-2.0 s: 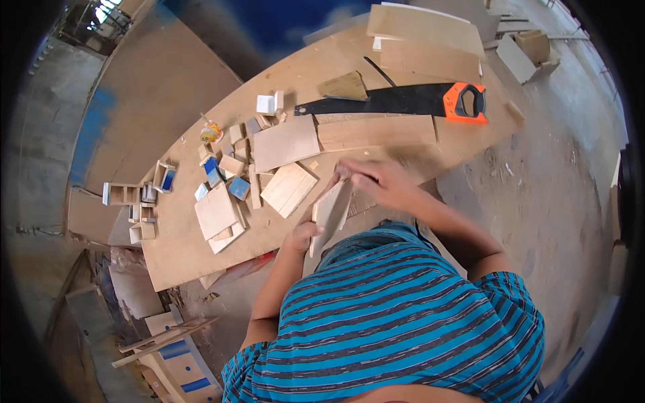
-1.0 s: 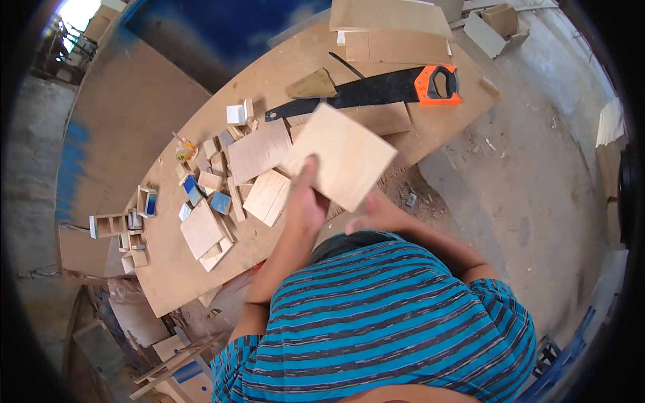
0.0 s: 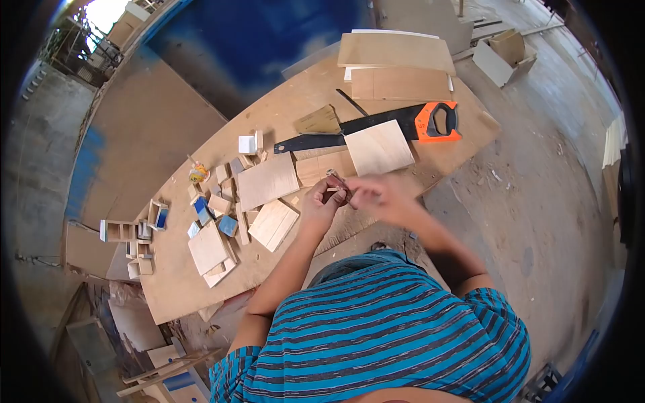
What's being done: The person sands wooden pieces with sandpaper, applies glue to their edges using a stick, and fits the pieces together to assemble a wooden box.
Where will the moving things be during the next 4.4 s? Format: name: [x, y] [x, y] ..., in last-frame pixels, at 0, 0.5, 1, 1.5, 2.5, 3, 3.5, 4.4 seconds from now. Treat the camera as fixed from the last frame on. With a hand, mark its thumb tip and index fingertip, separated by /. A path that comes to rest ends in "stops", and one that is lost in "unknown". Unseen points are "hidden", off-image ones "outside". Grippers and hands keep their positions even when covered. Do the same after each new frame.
plain light wooden panel: [379, 148] [379, 148] [379, 148] [379, 148] [379, 148] [379, 148] [375, 150] [350, 199]
reddish sandpaper: [336, 184] [340, 186] [343, 186] [339, 202] [341, 211] [349, 210] [355, 206] [352, 213]
left hand: [343, 191]/[343, 187] [347, 193]/[346, 178] [340, 192]/[335, 166] [331, 203]/[338, 189] [336, 229]/[314, 197] [341, 231]/[346, 207] [352, 222]/[346, 195] [353, 225]/[336, 193]
right hand: [357, 197]/[353, 181] [352, 207]/[350, 190] [360, 204]/[343, 194] [350, 213]/[350, 199] [354, 206]/[349, 192] [373, 164]/[384, 145] [386, 156]/[407, 134] [363, 202]/[360, 180]

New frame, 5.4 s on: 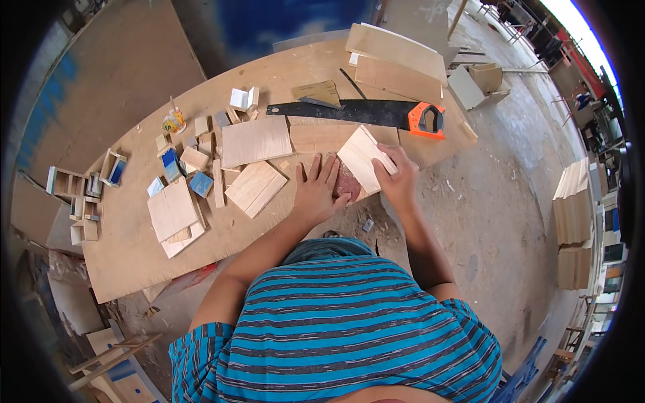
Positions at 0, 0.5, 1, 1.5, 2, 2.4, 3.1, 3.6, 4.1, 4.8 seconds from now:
plain light wooden panel: [366, 158] [360, 163] [362, 179] [363, 160] [357, 153] [359, 157] [350, 161] [344, 159] [353, 175] [360, 178]
right hand: [376, 162]/[381, 142] [357, 188]/[360, 182] [354, 193]/[358, 192] [357, 187]/[364, 175] [372, 170]/[366, 149] [383, 169]/[370, 133] [362, 166]/[361, 119] [356, 168]/[351, 123] [368, 184]/[360, 136] [378, 190]/[364, 146]

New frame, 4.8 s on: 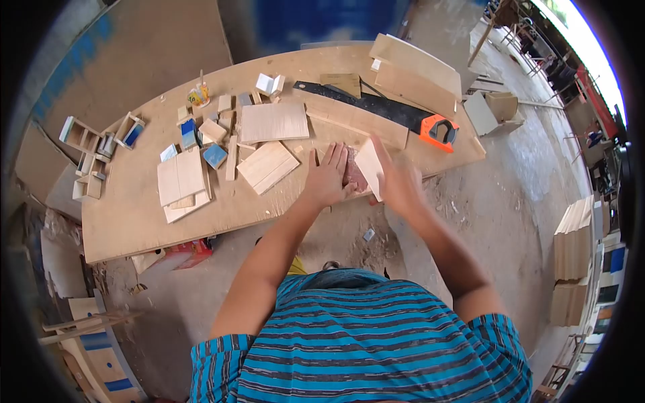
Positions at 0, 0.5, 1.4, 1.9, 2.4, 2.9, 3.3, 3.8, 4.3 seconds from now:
plain light wooden panel: [370, 167] [360, 155] [340, 195] [366, 169] [372, 170] [365, 158] [370, 170] [372, 162] [378, 182]
right hand: [386, 180]/[377, 136] [373, 164]/[363, 120] [363, 228]/[344, 186] [366, 187]/[370, 179] [366, 189]/[371, 186] [359, 182]/[368, 180] [362, 192]/[371, 188] [366, 187]/[375, 180] [369, 200]/[374, 190]

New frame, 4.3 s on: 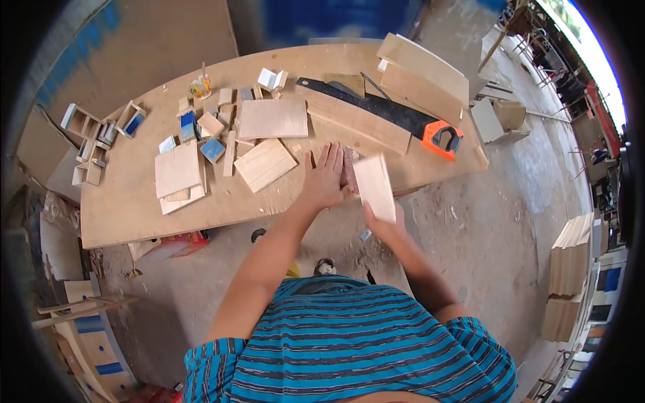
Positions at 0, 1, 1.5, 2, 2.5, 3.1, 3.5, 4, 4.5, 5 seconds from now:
plain light wooden panel: [375, 187] [368, 141] [373, 151] [369, 151] [363, 152] [364, 164] [364, 183] [364, 189] [354, 176] [396, 152]
right hand: [365, 205]/[370, 194] [357, 171]/[367, 168] [362, 181]/[369, 165] [357, 176]/[365, 171] [357, 176]/[367, 179] [354, 192]/[374, 190] [360, 210]/[367, 208] [368, 214]/[371, 211] [367, 202]/[368, 197] [402, 160]/[400, 184]

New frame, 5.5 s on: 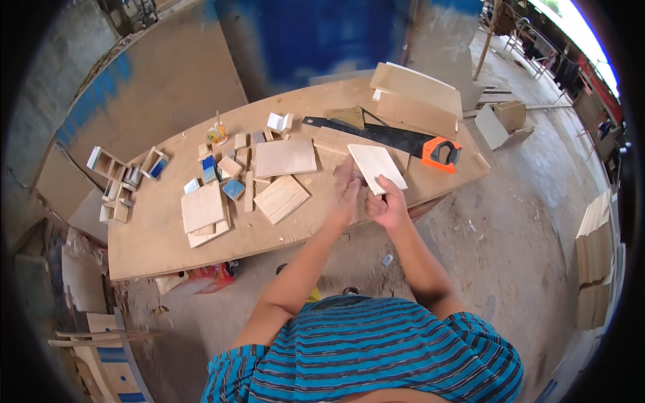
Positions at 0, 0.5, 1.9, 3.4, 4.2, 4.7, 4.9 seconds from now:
plain light wooden panel: [377, 167] [351, 170] [230, 208] [206, 207] stops
pale square plywood panel: [203, 208] [203, 208] [203, 208] [203, 208] [143, 226] [143, 240] [148, 237]
small wooden boards: [205, 230] [205, 230] [205, 230] [205, 230] [195, 209] [171, 206] [164, 188]
left hand: [358, 182]/[353, 158] [333, 192]/[323, 172] [233, 227]/[238, 229] [182, 214]/[178, 214] [134, 238]/[134, 232] [134, 252]/[134, 248] [141, 248]/[140, 244]
right hand: [384, 173]/[381, 196] [347, 185]/[345, 193] [281, 210]/[278, 208] [229, 201]/[235, 199] [216, 234]/[192, 210] [199, 221]/[182, 213] [195, 186]/[185, 178]

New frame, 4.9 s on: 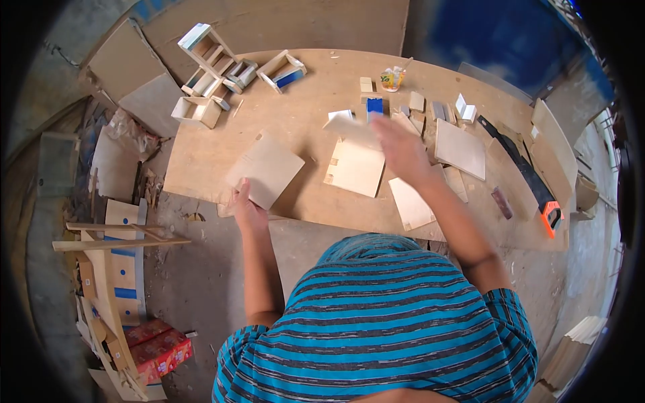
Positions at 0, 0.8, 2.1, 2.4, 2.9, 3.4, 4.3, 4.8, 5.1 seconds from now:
pale square plywood panel: [264, 169] [298, 155] stops
small wooden boards: [355, 130] [370, 116] stops
pale wooden panel with glue marks: [355, 167] [353, 161] [377, 157] [376, 158] [369, 162] [380, 155] [378, 194] [378, 173] [363, 172]
pinkish wooden panel with glue marks: hidden hidden [317, 171] [324, 173] [316, 179] [304, 182] [303, 180] [325, 192] [326, 193]
left hand: [246, 179]/[242, 171] [332, 163]/[333, 154] [306, 187]/[305, 177] [320, 195]/[320, 187] [316, 200]/[311, 189] [294, 194]/[289, 183] [293, 187]/[286, 170] [311, 200]/[312, 169] [322, 200]/[322, 163]
right hand: [384, 142]/[374, 125] [374, 196]/[366, 188] [390, 174]/[393, 160] [389, 177]/[390, 165] [384, 177]/[384, 163] [396, 157]/[398, 135] [398, 193]/[392, 188] [398, 181]/[393, 168] [385, 180]/[380, 167]

